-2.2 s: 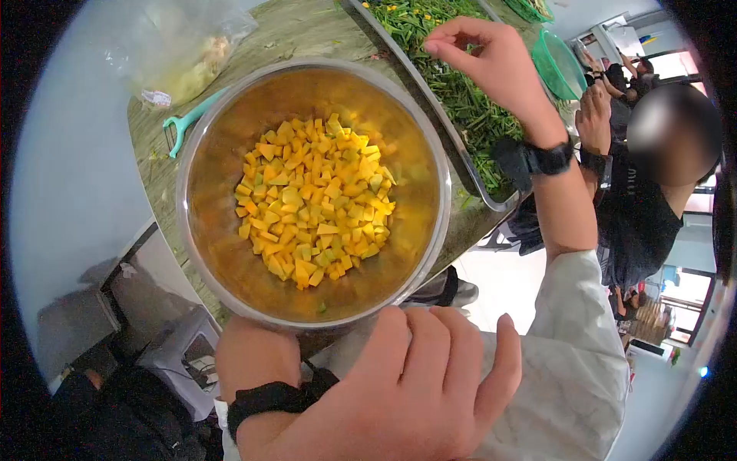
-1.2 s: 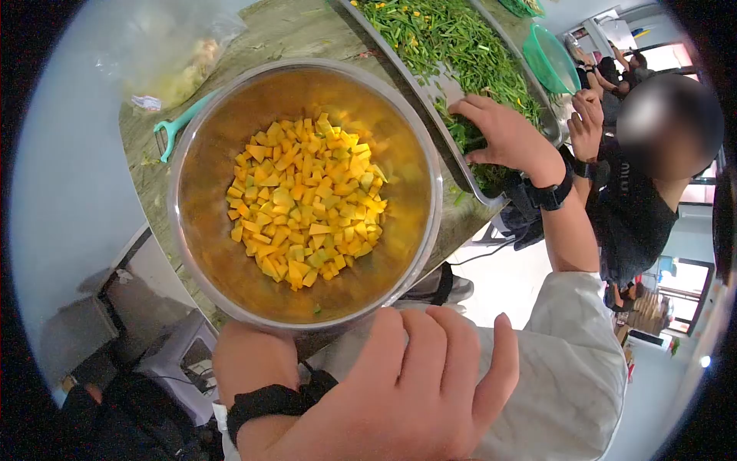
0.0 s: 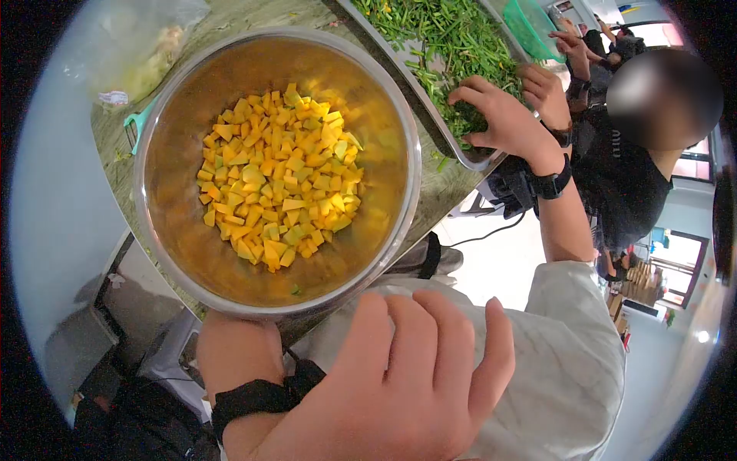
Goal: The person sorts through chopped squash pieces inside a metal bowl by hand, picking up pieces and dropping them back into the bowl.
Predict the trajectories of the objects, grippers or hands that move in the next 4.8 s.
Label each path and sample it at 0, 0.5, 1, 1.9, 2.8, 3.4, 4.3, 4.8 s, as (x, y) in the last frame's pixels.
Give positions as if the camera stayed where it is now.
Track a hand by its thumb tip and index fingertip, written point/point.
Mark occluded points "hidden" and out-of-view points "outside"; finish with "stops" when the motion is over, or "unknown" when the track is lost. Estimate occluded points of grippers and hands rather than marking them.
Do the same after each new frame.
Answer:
chopped leafy greens: (455, 55) (460, 63) (447, 33) (420, 14) (423, 28) (415, 0) (435, 31) (440, 37)
left hand: (444, 351)/(462, 310) (448, 355)/(466, 314) (445, 343)/(471, 297) (436, 358)/(475, 293) (455, 363)/(487, 305) (449, 342)/(468, 297) (454, 359)/(488, 291) (429, 332)/(478, 280)
right hand: (471, 139)/(452, 101) (480, 22)/(482, 5) (428, 89)/(418, 69) (421, 50)/(417, 39) outside (426, 67)/(416, 46) (402, 35)/(395, 34) outside

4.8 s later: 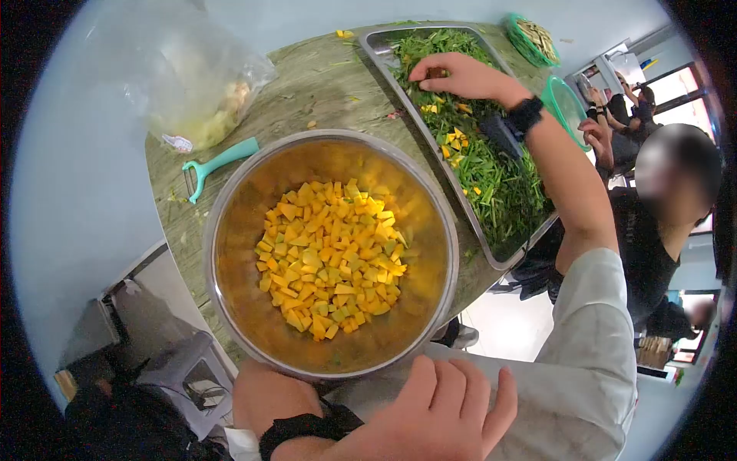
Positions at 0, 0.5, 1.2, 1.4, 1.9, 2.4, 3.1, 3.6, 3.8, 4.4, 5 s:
chopped leafy greens: (484, 144) (480, 143) (479, 147) (481, 147) (484, 149) (490, 129) (482, 136) (484, 143) (482, 143) (479, 140) (480, 113)
left hand: (447, 404)/(488, 372) (452, 408)/(486, 369) (460, 415)/(488, 372) (458, 406)/(490, 369) (467, 421)/(497, 375) (471, 424)/(497, 376) (468, 431)/(495, 378) (471, 417)/(492, 372) (468, 410)/(484, 374) (468, 427)/(488, 376) (464, 425)/(495, 378)
right hand: (422, 88)/(414, 80) (422, 88)/(413, 63) (423, 89)/(411, 61) (438, 79)/(426, 59) (456, 50)/(450, 43) (482, 31)/(472, 29) (451, 56)/(432, 44) (431, 88)/(413, 90) (441, 87)/(427, 92) (438, 67)/(421, 66) (473, 138)/(444, 138)

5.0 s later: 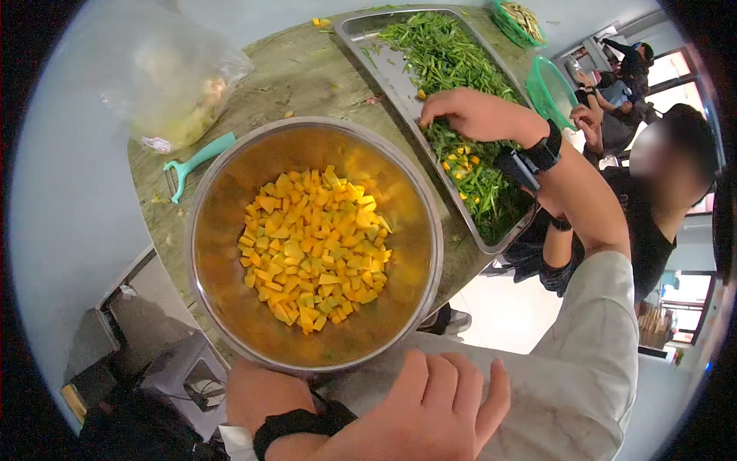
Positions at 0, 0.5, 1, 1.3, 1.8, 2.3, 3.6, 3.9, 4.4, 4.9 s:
chopped leafy greens: (461, 92) (467, 108) (470, 137) (467, 137) (467, 139) (468, 144) (460, 125) (452, 95) (464, 122) (467, 132)
left hand: (454, 418)/(485, 368) (457, 423)/(487, 375) (451, 417)/(484, 376) (447, 426)/(475, 390) (455, 431)/(481, 394) (446, 437)/(472, 399) (447, 441)/(467, 404) (448, 439)/(473, 398) (445, 444)/(480, 399) (442, 440)/(476, 401)
right hand: (455, 118)/(425, 120) (457, 158)/(449, 127) (420, 92)/(417, 78) (415, 81)/(413, 75) (437, 120)/(428, 111) (447, 125)/(437, 113) (445, 91)/(444, 80) (431, 132)/(436, 115) (440, 68)/(441, 52) (456, 98)/(456, 92)

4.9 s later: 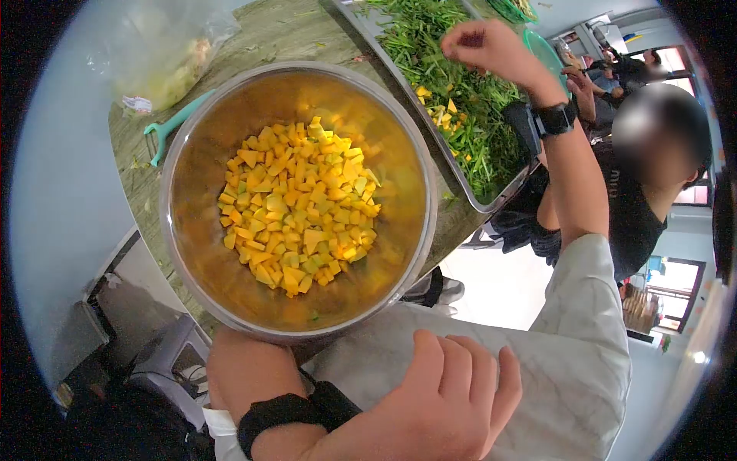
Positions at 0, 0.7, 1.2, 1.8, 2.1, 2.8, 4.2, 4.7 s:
chopped leafy greens: (458, 90) (462, 90) (466, 93) (469, 96) (471, 99) (464, 104) (502, 123) (502, 123)
small yellow squash cube: hidden hidden hidden hidden hidden hidden (478, 165) (456, 156)
left hand: (450, 409)/(485, 362) (467, 396)/(488, 354) (453, 409)/(486, 361) (465, 395)/(473, 362) (456, 410)/(488, 364) (459, 397)/(465, 366) (331, 262)/(338, 191) (372, 260)/(385, 206)
right hand: (447, 56)/(447, 51) (482, 109)/(479, 93) (466, 41)/(470, 26) (493, 128)/(489, 113) (485, 54)/(481, 42) (478, 167)/(482, 157) (476, 178)/(482, 164) (466, 162)/(468, 157)

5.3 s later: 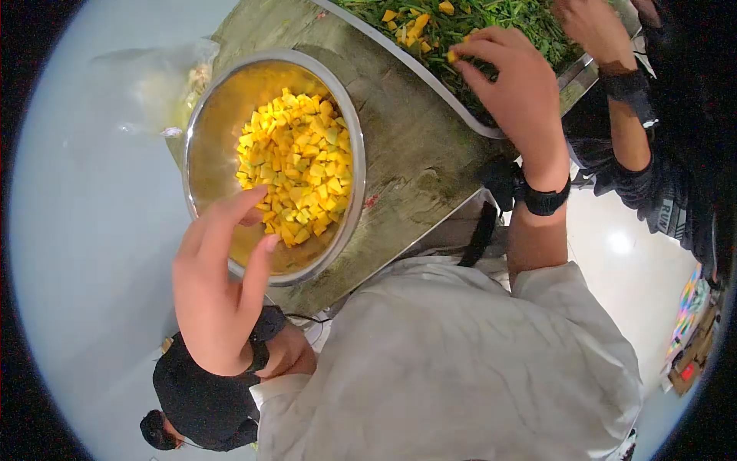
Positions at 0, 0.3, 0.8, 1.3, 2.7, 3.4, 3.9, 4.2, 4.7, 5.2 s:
yellow squash piece: hidden hidden hidden hidden (433, 41) (290, 165) hidden hidden hidden hidden
long orange squash piece: (420, 23) (420, 23) (420, 23) (420, 23) (420, 23) (420, 23) (407, 37) (266, 174) hidden hidden
yellow squash piece: hidden hidden hidden hidden hidden hidden hidden hidden (411, 37) (316, 83)
left hand: (265, 240)/(255, 194) (307, 229)/(304, 204) (250, 198)/(259, 185) (262, 209)/(266, 196) (267, 215)/(270, 205) (260, 215)/(256, 199) (256, 201)/(255, 190) (272, 220)/(235, 175) (262, 202)/(261, 192) (271, 227)/(260, 205)
right hand: (459, 63)/(461, 55) (463, 59)/(464, 49) (375, 84)/(369, 68) (431, 52)/(424, 31) (442, 44)/(436, 30) (313, 151)/(307, 137) (423, 29)/(424, 16) (299, 176)/(275, 157) (423, 36)/(429, 27) (324, 92)/(315, 70)

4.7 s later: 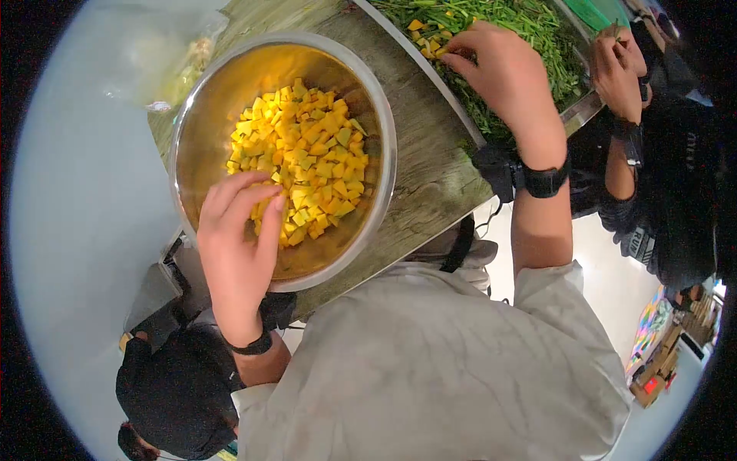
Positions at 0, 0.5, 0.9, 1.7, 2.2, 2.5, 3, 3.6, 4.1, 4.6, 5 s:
yellow squash piece: (441, 52) (372, 80) hidden hidden hidden hidden hidden hidden hidden hidden hidden
yellow squash piece: hidden hidden hidden (435, 51) (381, 32) hidden hidden hidden hidden hidden hidden
yellow squash piece: hidden hidden hidden hidden hidden hidden hidden hidden (424, 41) (339, 73) hidden
left hand: (269, 199)/(268, 187) (278, 228)/(269, 202) (263, 208)/(263, 197) (286, 218)/(284, 192) (290, 225)/(290, 198) (276, 205)/(278, 192) (267, 203)/(272, 186) (270, 203)/(276, 185) (275, 203)/(280, 185) (272, 199)/(254, 160) (268, 200)/(266, 191)
right hand: (454, 54)/(460, 46) (378, 91)/(376, 67) (437, 40)/(441, 25) (442, 54)/(446, 45) (392, 37)/(381, 21) (443, 45)/(444, 34) (444, 47)/(425, 32) (445, 39)/(439, 32) (441, 39)/(433, 32) (363, 75)/(351, 48) (426, 7)/outside

